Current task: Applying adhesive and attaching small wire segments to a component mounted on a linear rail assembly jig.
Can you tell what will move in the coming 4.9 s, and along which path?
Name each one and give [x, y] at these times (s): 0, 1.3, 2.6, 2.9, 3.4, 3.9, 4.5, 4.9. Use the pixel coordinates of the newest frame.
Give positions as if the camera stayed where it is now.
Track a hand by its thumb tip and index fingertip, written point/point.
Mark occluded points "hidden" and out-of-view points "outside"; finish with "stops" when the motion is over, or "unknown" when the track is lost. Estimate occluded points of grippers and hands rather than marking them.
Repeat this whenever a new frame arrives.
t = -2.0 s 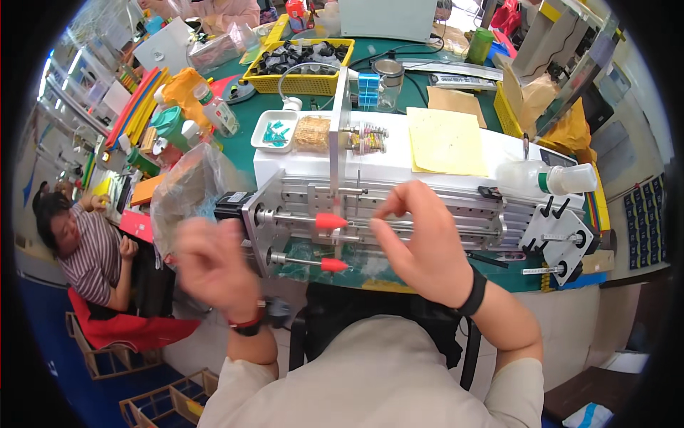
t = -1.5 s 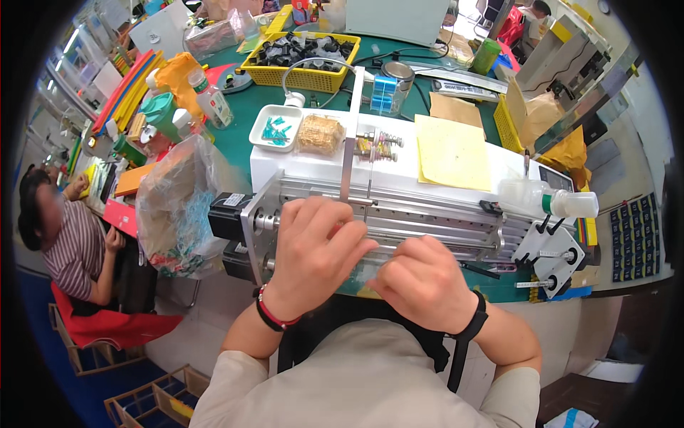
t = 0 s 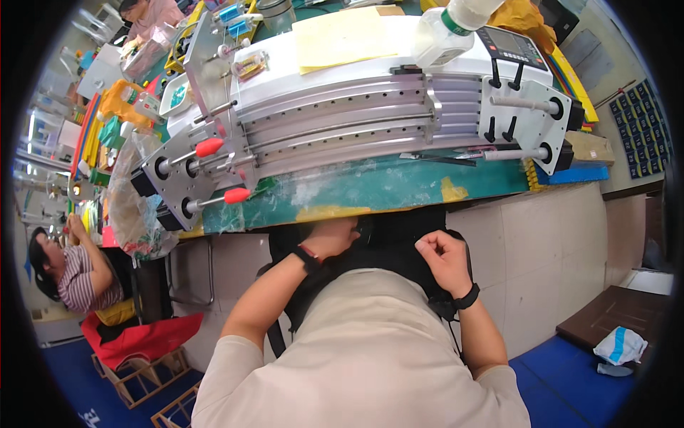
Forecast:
small white glue bottle: [476, 10] [476, 10] [476, 10] [487, 4] [611, 106] [258, 86] [245, 88] [262, 87]
left hand: [360, 238]/[356, 228] [354, 258]/[351, 258] [142, 180]/[145, 182] [101, 196]/[89, 186] [113, 195]/[111, 193] [210, 162]/[194, 141] [246, 192]/[237, 188] [237, 191]/[229, 189]
right hand: [420, 242]/[423, 244] [419, 240]/[420, 244] [537, 18]/outside [504, 9]/[498, 2] [632, 118]/[625, 88] [241, 99]/[261, 64] [203, 107]/[226, 69] [211, 104]/[232, 68]

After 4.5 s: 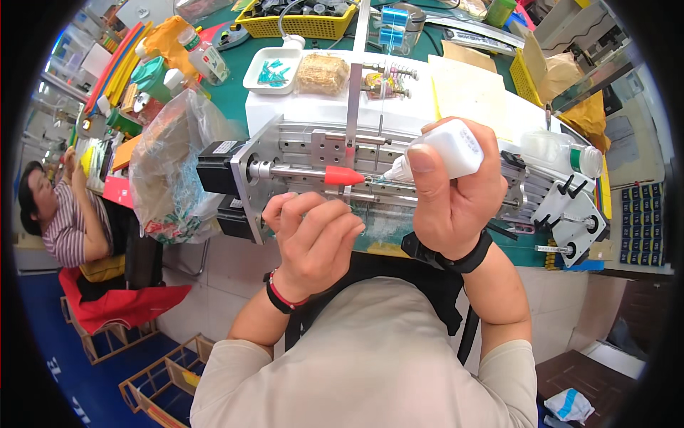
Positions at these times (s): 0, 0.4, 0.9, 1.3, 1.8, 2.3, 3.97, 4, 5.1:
small white glue bottle: [442, 152] [453, 160] [460, 175] [434, 230] [416, 230] [512, 242] [605, 162] stops
slim black utility knife: [500, 230] [500, 230] [500, 230] [500, 230] [500, 230] hidden [480, 233] [482, 233] [405, 277]
left hand: [354, 225]/[353, 222] [343, 221]/[341, 220] [320, 229]/[311, 217] [329, 236]/[328, 232] [355, 268]/[355, 266] [365, 270]/[365, 269] [341, 233]/[355, 225] [337, 232]/[354, 225] [351, 233]/[359, 228]
right hand: [395, 149]/[435, 120] [409, 153]/[446, 127] [417, 166]/[454, 136] [409, 229]/[428, 209] [380, 232]/[411, 209] [487, 239]/[513, 215] [487, 249]/[488, 238] [486, 248]/[486, 236] [383, 266]/[384, 252]

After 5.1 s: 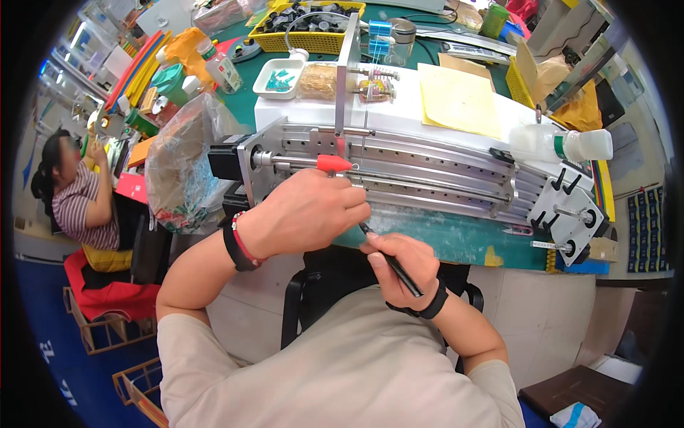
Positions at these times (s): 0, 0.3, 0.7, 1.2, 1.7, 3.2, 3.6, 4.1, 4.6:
slim black utility knife: [391, 260] [413, 270] [477, 276] [462, 251] [428, 208] [491, 231] stops
left hand: [343, 221]/[350, 216] [338, 223]/[354, 214] [168, 152]/[157, 134] [336, 197]/[353, 189] [343, 170]/[355, 159] [465, 290]/[502, 270] [455, 316]/[479, 282] [400, 268]/[406, 255] [398, 274]/[408, 260]
right hand: [372, 252]/[371, 236] [392, 263]/[388, 245] [470, 274]/[462, 258] [448, 256]/[444, 232] [400, 201]/[399, 181] [485, 295]/[487, 279] [585, 338]/[594, 339] [546, 238]/[539, 250] [552, 245]/[546, 250]

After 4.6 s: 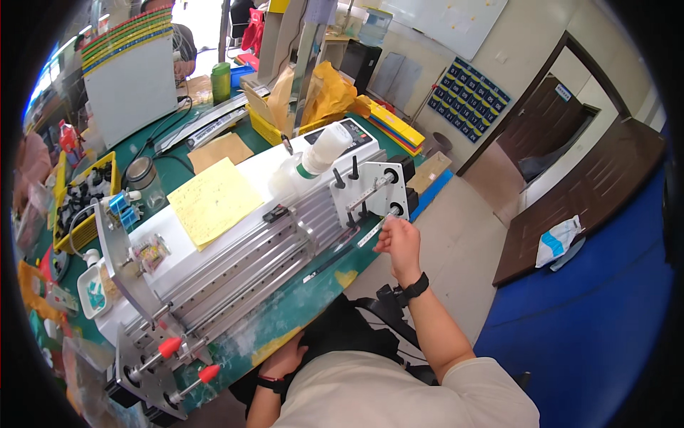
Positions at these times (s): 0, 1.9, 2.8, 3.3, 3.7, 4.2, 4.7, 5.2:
left hand: [307, 347]/[302, 332] [234, 401]/[245, 373] [388, 292]/[390, 285] [384, 253]/[397, 224] [384, 253]/[400, 222] [386, 254]/[401, 225] [377, 308]/[374, 306] [370, 287]/[366, 278]
right hand: [383, 221]/[383, 229] [301, 330]/[305, 334] [396, 287]/[400, 284] [411, 222]/[413, 221] [411, 233]/[416, 228] [413, 223]/[416, 222] [381, 311]/[382, 307] [374, 288]/[375, 289]

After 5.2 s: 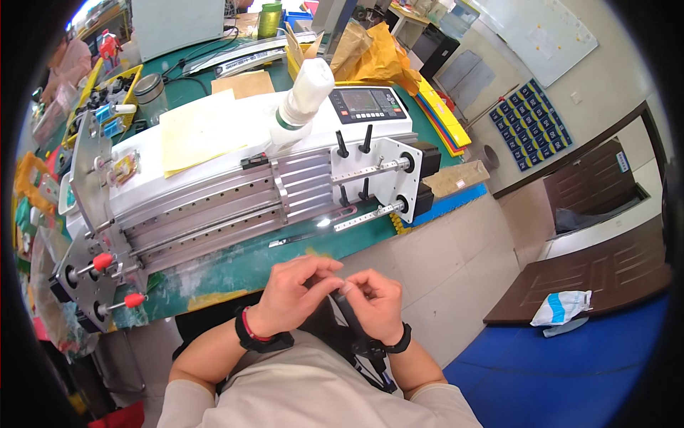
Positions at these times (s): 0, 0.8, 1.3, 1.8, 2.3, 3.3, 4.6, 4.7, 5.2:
thin clear line: hidden hidden hidden [275, 295] [224, 306] [177, 286] hidden hidden hidden
left hand: [337, 282]/[337, 270] [351, 265]/[355, 253] [250, 335]/[267, 348] [203, 362]/[201, 365] [166, 323]/[170, 326] [159, 292]/[150, 285] [263, 307]/[263, 303] stops
right hand: [345, 284]/[345, 285] [389, 218]/[386, 225] [373, 244]/[368, 249] [352, 232]/[348, 240] [312, 269]/[304, 262] [197, 291]/[208, 290] [377, 167]/[379, 186] [380, 168]/[376, 181] [390, 170]/[386, 178]

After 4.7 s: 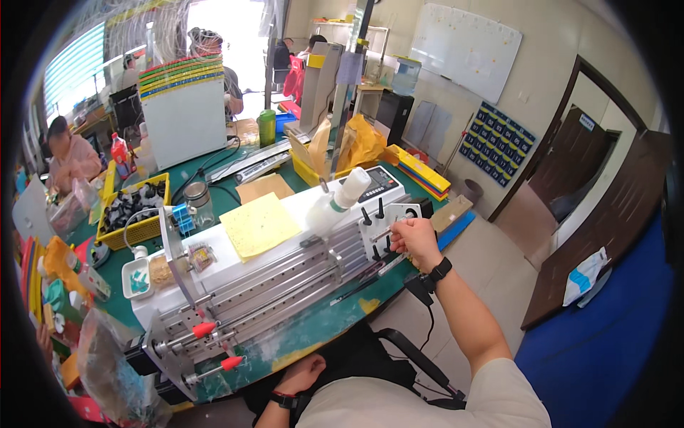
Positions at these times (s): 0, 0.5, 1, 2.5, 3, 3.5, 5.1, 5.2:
small white glue bottle: [354, 185] [354, 185] [354, 185] [354, 185] [354, 185] [354, 185] [292, 318] [286, 320]
left hand: [325, 366]/[324, 363] [326, 365]/[324, 360] [330, 367]/[327, 362] [412, 334]/[414, 330] [404, 347]/[403, 338] [349, 365]/[348, 360] [249, 371]/[220, 357] [248, 370]/[224, 357]
right hand: [393, 224]/[393, 234] [400, 223]/[399, 229] [381, 244]/[379, 246] [423, 334]/[433, 332] [439, 263]/[441, 266] [438, 287]/[442, 278] [297, 323]/[290, 305] [284, 330]/[277, 311]

